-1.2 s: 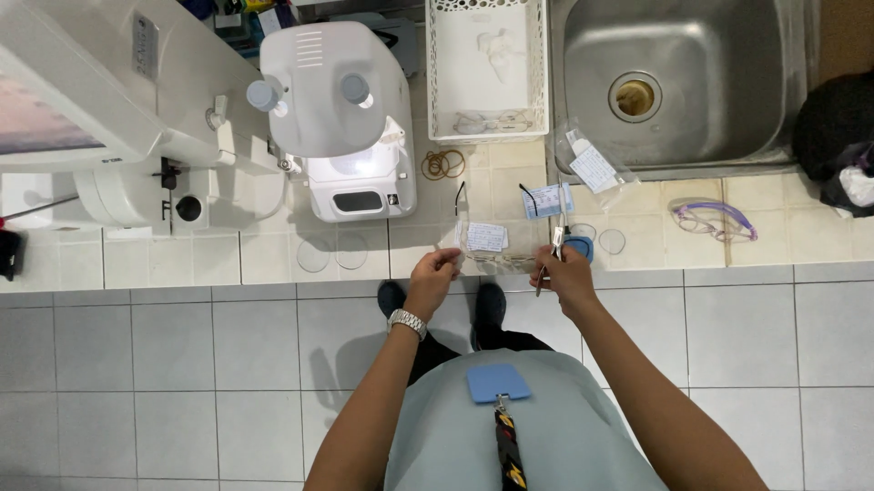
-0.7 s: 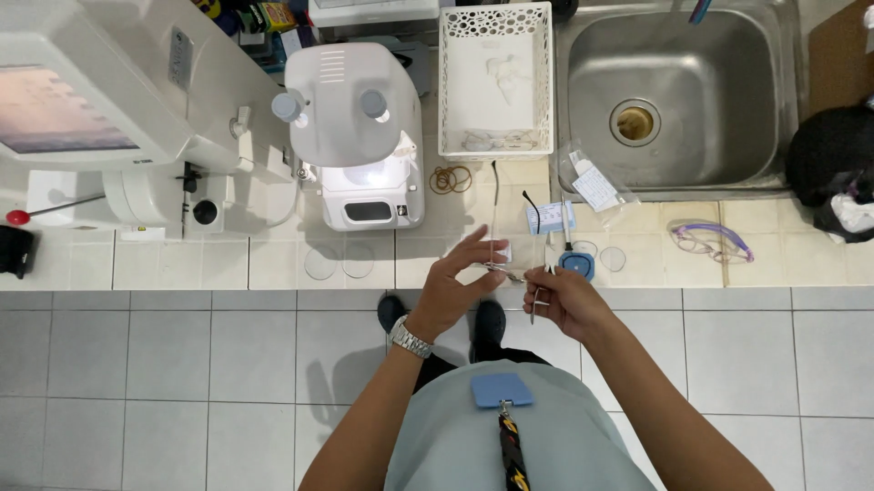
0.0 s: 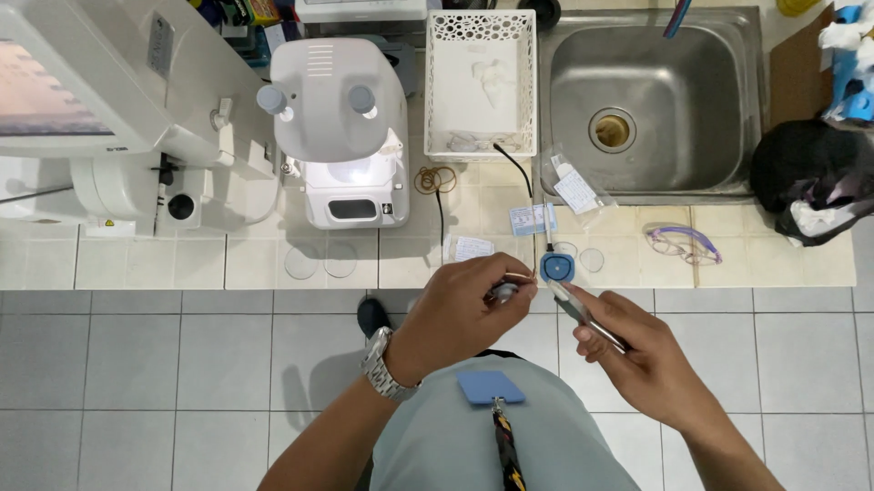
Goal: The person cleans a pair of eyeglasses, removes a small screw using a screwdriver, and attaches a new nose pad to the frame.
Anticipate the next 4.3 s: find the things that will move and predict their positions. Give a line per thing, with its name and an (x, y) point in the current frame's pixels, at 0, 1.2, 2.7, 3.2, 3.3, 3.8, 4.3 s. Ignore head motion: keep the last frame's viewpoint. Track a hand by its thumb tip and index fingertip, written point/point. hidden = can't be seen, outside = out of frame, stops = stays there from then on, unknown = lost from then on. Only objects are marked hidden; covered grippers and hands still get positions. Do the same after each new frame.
thin metal eyeglasses with black temple tips: (503, 282) (541, 318) (552, 316) (552, 307) (552, 306) (514, 285) (480, 274)
small metal pliers: (580, 315) (603, 334) (609, 347) (607, 341) (607, 340) (596, 317) (541, 256)
left hand: (530, 291)/(529, 288) (552, 325)/(546, 322) (557, 327)/(549, 331) (558, 318)/(549, 323) (558, 316)/(550, 322) (544, 283)/(535, 287) (435, 241)/(447, 251)
right hand: (583, 335)/(567, 285) (596, 346)/(582, 304) (603, 356)/(585, 328) (603, 352)/(579, 321) (603, 350)/(579, 323) (592, 330)/(568, 302) (517, 262)/(528, 258)

